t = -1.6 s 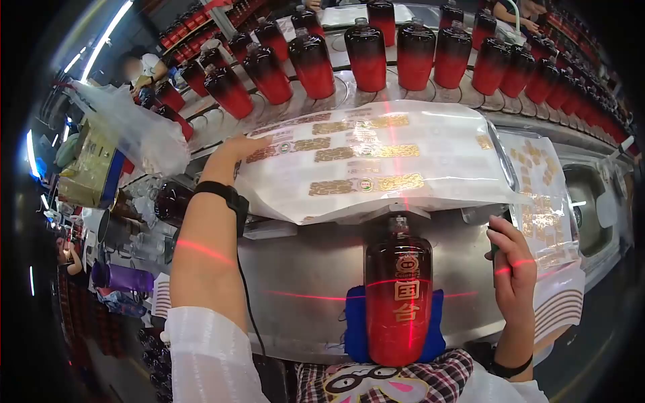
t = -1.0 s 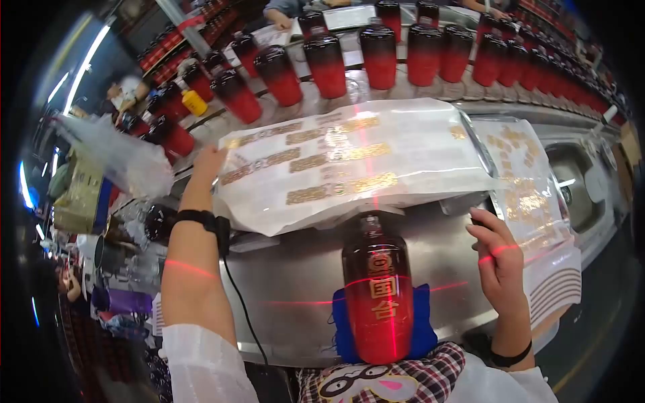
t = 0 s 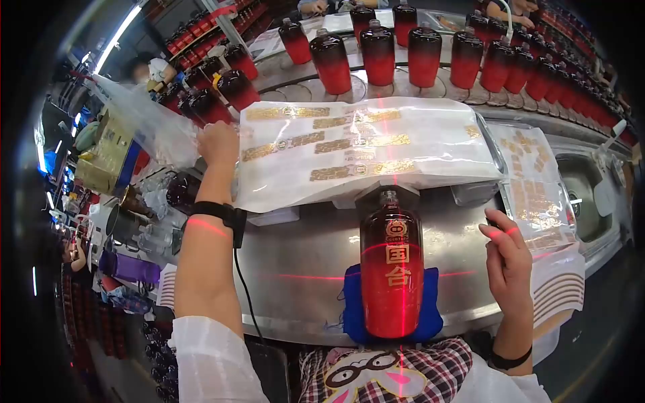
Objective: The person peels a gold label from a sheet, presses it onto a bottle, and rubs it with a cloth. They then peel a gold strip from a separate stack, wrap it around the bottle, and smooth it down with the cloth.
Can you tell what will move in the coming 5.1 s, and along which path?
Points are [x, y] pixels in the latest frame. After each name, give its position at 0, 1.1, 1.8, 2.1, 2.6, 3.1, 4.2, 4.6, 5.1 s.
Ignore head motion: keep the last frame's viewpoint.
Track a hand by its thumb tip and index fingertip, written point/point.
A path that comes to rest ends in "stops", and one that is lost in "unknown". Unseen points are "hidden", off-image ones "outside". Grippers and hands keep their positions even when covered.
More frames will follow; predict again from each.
small clear label with gold text: hidden [359, 236] [390, 313] stops
left hand: [228, 129]/[226, 131] [345, 254]/[337, 251] [373, 327]/[368, 325] [373, 324]/[366, 322] [380, 317]/[359, 276] [386, 319]/[360, 267] [385, 320]/[361, 263] stops
right hand: [494, 244]/[485, 230] [473, 269]/[471, 247] [410, 318]/[429, 267] [407, 320]/[426, 267] [407, 318]/[425, 264] stops

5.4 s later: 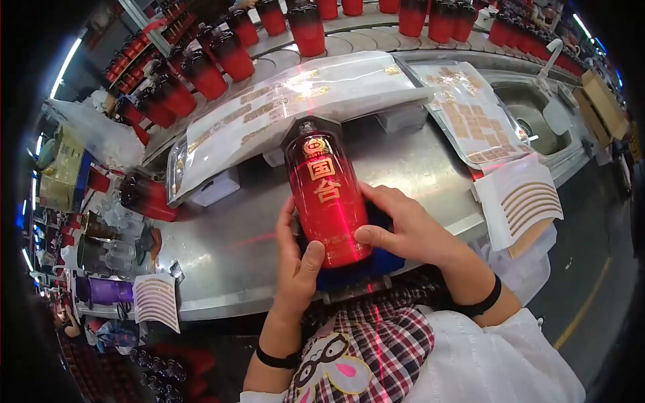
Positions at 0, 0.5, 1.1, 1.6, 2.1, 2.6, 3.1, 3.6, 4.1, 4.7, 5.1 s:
dark green smoothing pad: hidden [392, 202] [375, 235] [390, 222] [341, 278] [366, 238] [339, 280] [336, 272] [372, 238] [390, 228] [415, 206]
left hand: [318, 242]/[295, 196] [326, 240]/[294, 196] [325, 240]/[293, 200] [332, 277]/[310, 244] [322, 277]/[300, 248] [343, 261]/[287, 223] [337, 261]/[285, 224] [339, 261]/[284, 221] [351, 271]/[328, 238] [379, 279]/[385, 246] [269, 250]/[262, 226]
right hand: [356, 238]/[358, 182] [376, 214]/[380, 169] [376, 222]/[381, 202] [379, 226]/[384, 210] [356, 286]/[353, 274] [371, 239]/[372, 227] [356, 266]/[352, 257] [355, 272]/[345, 265] [369, 225]/[373, 216] [393, 213]/[395, 213] [419, 189]/[414, 176]

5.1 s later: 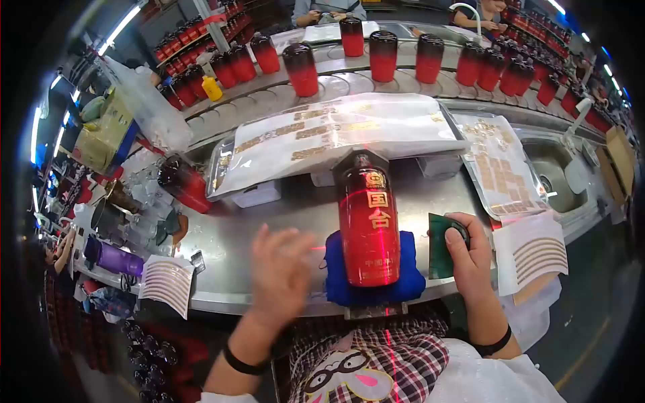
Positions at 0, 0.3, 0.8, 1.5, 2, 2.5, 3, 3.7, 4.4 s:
dark green smoothing pad: [442, 245] [441, 227] [444, 212] [444, 227] hidden hidden hidden hidden hidden
gold patterned strip with round emblem: [268, 136] [269, 137] [245, 145] [387, 235] [375, 249] stops
left hand: [312, 260]/[311, 238] [238, 140]/[235, 141] [230, 139]/[223, 138] [355, 214]/[353, 223] [320, 242]/[321, 246] [320, 241]/[322, 245] [316, 238]/[306, 216] [370, 241]/[341, 204] [364, 241]/[341, 205]
right hand: [449, 231]/[446, 219] [448, 220]/[438, 198] [451, 207]/[438, 191] [445, 237]/[439, 207] [390, 246]/[400, 209] [392, 240]/[394, 210] [395, 239]/[394, 211] [389, 244]/[397, 208] [389, 241]/[396, 209]

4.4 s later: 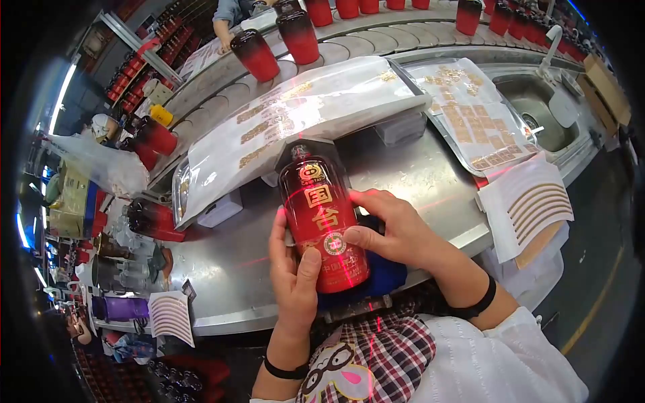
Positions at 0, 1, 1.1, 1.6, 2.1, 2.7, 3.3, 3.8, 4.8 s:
dark green smoothing pad: hidden hidden hidden [347, 247] [360, 251] hidden hidden hidden hidden
left hand: [312, 248]/[286, 210] [312, 247]/[286, 210] [313, 247]/[287, 210] [313, 244]/[287, 210] [312, 246]/[286, 211] [329, 282]/[275, 228] [351, 294]/[300, 244] [349, 279]/[292, 236] [350, 279]/[317, 239]
right hand: [344, 239]/[350, 196] [345, 243]/[353, 193] [346, 243]/[352, 192] [355, 228]/[356, 202] [360, 232]/[360, 215] [364, 277]/[343, 239] [356, 286]/[338, 243] [355, 289]/[338, 244] [361, 279]/[343, 239]

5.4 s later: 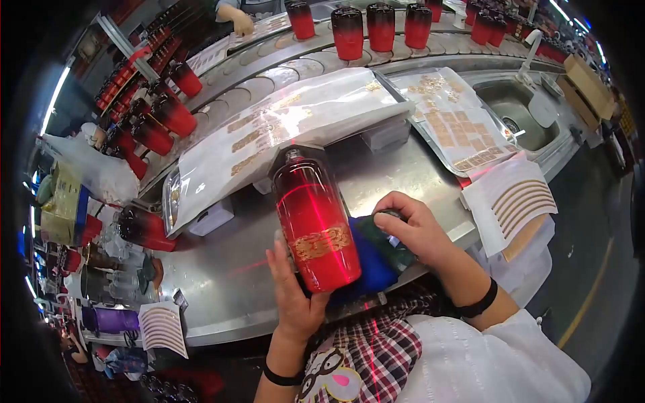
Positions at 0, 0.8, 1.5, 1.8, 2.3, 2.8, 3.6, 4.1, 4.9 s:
dark green smoothing pad: [391, 237] [377, 239] hidden hidden hidden hidden [370, 226] [375, 235] [376, 225]
gold patterned strip with round emblem: [321, 243] [343, 243] [310, 248] [316, 246] [320, 246] [323, 244] [328, 243] [319, 245] [329, 253]
left hand: [334, 284]/[277, 242] [322, 243]/[322, 221] [288, 250]/[275, 218] [299, 246]/[278, 214] [306, 248]/[281, 213] [299, 246]/[283, 213] [301, 244]/[282, 212] [348, 271]/[350, 237] [349, 272]/[357, 236]
right hand: [375, 219]/[374, 216] [363, 237]/[356, 221] [332, 245]/[338, 240] [336, 242]/[341, 241] [344, 243]/[348, 240] [349, 239]/[354, 235] [367, 216]/[368, 202] [377, 219]/[373, 207] [371, 222]/[374, 205]

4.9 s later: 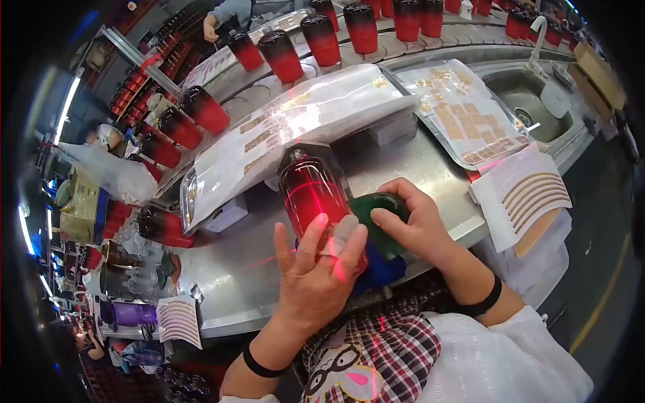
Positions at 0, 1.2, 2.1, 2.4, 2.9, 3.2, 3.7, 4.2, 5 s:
dark green smoothing pad: [378, 220] [359, 247] [383, 218] [390, 232] [382, 230] [376, 239] [367, 237] [362, 229] [333, 283]
left hand: [352, 265]/[356, 230] [348, 271]/[297, 234] [351, 277]/[299, 232] [360, 277]/[295, 226] [318, 241]/[284, 205] [327, 237]/[286, 202] [322, 241]/[283, 204] [353, 270]/[308, 223] [345, 271]/[278, 229]
right hand: [373, 216]/[376, 200] [382, 263]/[363, 251] [380, 210]/[379, 203] [384, 218]/[378, 215] [373, 223]/[369, 215] [368, 232]/[363, 225] [363, 221]/[365, 213] [360, 214]/[366, 207] [353, 272]/[343, 263]

